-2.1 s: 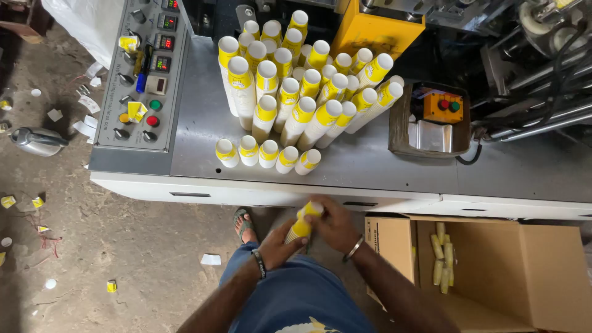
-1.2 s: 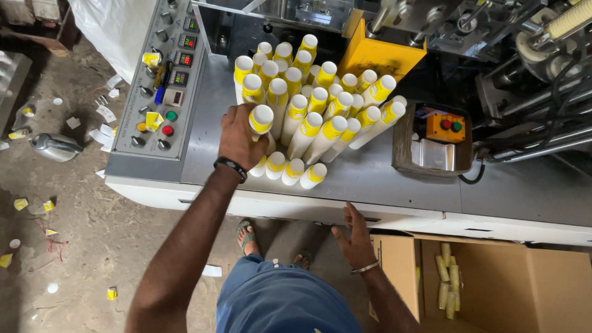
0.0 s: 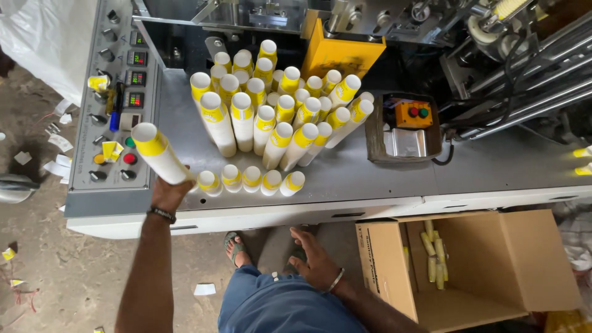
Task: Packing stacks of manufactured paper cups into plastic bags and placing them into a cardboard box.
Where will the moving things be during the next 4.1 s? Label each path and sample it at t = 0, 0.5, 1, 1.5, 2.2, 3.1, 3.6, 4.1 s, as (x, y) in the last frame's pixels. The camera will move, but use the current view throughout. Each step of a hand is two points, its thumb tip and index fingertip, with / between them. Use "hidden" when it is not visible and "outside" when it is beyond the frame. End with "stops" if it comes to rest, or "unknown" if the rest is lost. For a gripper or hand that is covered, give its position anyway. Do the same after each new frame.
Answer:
tall stack of yellow-white paper cups: (163, 157) (289, 247) (293, 274) (292, 271) (283, 270) (283, 268) (301, 271) (294, 263)
short stack of yellow-white paper cups: hidden hidden hidden hidden hidden hidden (327, 233) (310, 190)
left hand: (193, 184)/(185, 169) (275, 280)/(274, 256) (303, 239)/(311, 234) (308, 278)/(304, 248) (295, 253)/(290, 239) (283, 280)/(284, 262) (310, 283)/(308, 258) (299, 263)/(288, 241)
right hand: (291, 262)/(292, 230) (296, 255)/(319, 191) (302, 226)/(298, 214) (296, 258)/(301, 227) (297, 200)/(304, 180) (310, 207)/(326, 174) (323, 245)/(328, 209) (310, 206)/(319, 184)

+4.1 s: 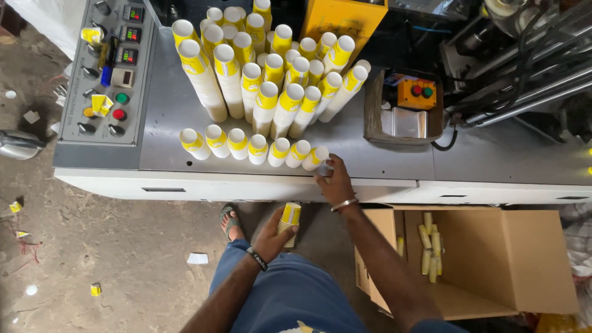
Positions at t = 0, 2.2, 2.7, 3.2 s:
short stack of yellow-white paper cups: (315, 158) hidden hidden (383, 64)
long stack of yellow-white paper cups: hidden outside outside (438, 95)
right hand: (315, 175)/(325, 154) outside outside (461, 92)/(462, 61)

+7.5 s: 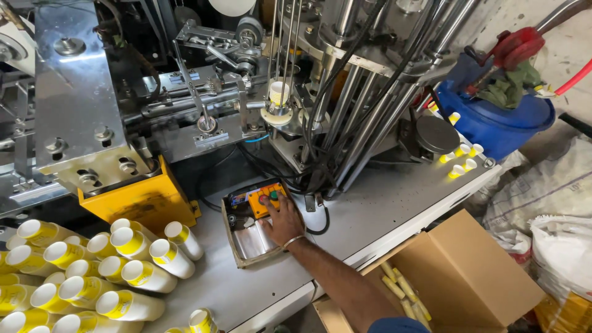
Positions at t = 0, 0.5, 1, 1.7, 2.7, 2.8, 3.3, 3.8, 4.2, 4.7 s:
right hand: (261, 223)/(264, 197) (258, 222)/(262, 196) (253, 245)/(260, 213) outside/(229, 302) outside/(178, 307) outside/(185, 304) outside outside/(183, 325) outside (228, 317)/(225, 295)

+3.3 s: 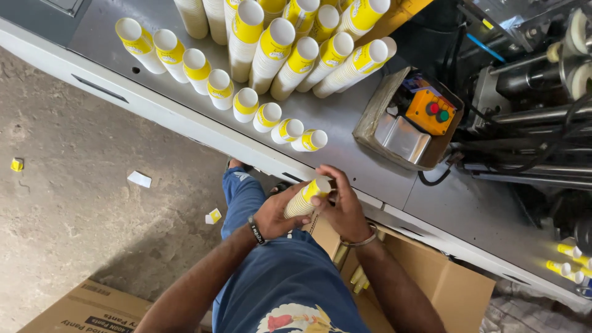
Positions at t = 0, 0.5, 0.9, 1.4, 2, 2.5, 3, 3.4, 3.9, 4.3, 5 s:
long stack of yellow-white paper cups: (304, 200) (282, 211) (297, 197) (276, 224) (323, 217) (308, 206) (316, 214) outside outside hidden hidden
tall stack of yellow-white paper cups: outside outside outside outside outside outside outside outside outside outside (166, 188)
left hand: (309, 221)/(310, 182) (300, 209)/(303, 188) (295, 218)/(288, 192) (279, 232)/(282, 220) (317, 235)/(322, 199) (310, 215)/(314, 196) (315, 227)/(328, 192) outside outside outside (176, 127)/(164, 112)
right hand: (310, 202)/(317, 172) (320, 161)/(334, 140) (306, 198)/(322, 166) (332, 161)/(345, 145) (320, 221)/(332, 192) (337, 169)/(355, 154) (361, 201)/(379, 185) (360, 180)/(394, 157) (368, 191)/(405, 178) (359, 193)/(393, 182) (303, 213)/(338, 169)

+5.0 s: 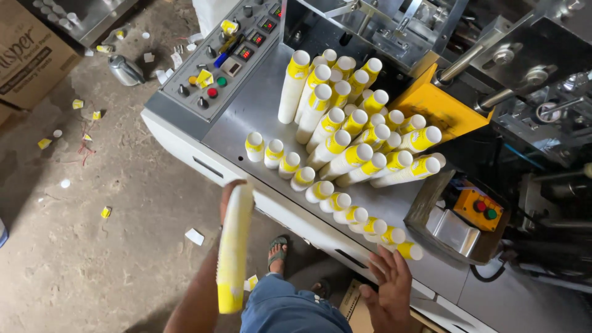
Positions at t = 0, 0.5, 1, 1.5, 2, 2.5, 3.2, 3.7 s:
tall stack of yellow-white paper cups: (234, 248) outside (412, 332) (373, 321) (376, 317) (388, 326) (365, 312) (381, 316)
short stack of yellow-white paper cups: hidden hidden hidden (416, 256) (447, 276) stops
short stack of yellow-white paper cups: hidden hidden hidden hidden hidden hidden (416, 259) (449, 289)
left hand: (253, 197)/(247, 184) outside outside/(422, 331) (393, 310)/(391, 294) (396, 314)/(397, 286) outside/(391, 309) (374, 321)/(373, 306) outside/(386, 310)
right hand: (363, 288)/(397, 250) outside (441, 326)/(446, 296) (404, 266)/(423, 252) (438, 281)/(459, 266) outside/(406, 309) (418, 279)/(441, 269) (454, 295)/(473, 285)

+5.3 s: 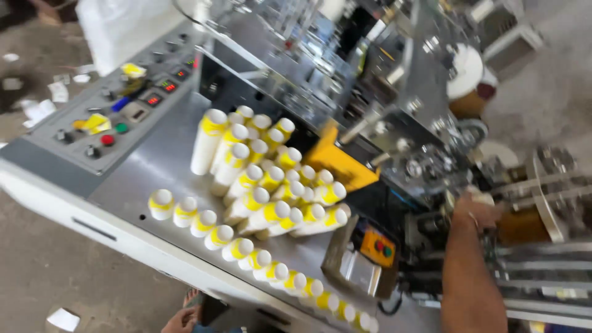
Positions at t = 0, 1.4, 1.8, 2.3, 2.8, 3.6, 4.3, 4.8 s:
short stack of yellow-white paper cups: (479, 198) (337, 272) (260, 288) (274, 154) (266, 171) hidden hidden hidden
clear plastic bag: hidden hidden hidden hidden hidden (350, 267) (377, 266) outside
left hand: (197, 316)/(195, 303) outside/(245, 303) (259, 322)/(253, 268) (247, 316)/(236, 268) outside/(249, 307) outside outside outside/(354, 315)
right hand: (468, 188)/(503, 206) outside/(310, 312) (266, 304)/(275, 253) (267, 166)/(278, 134) (362, 184)/(362, 174) (346, 280)/(354, 271) (381, 256)/(382, 252) outside

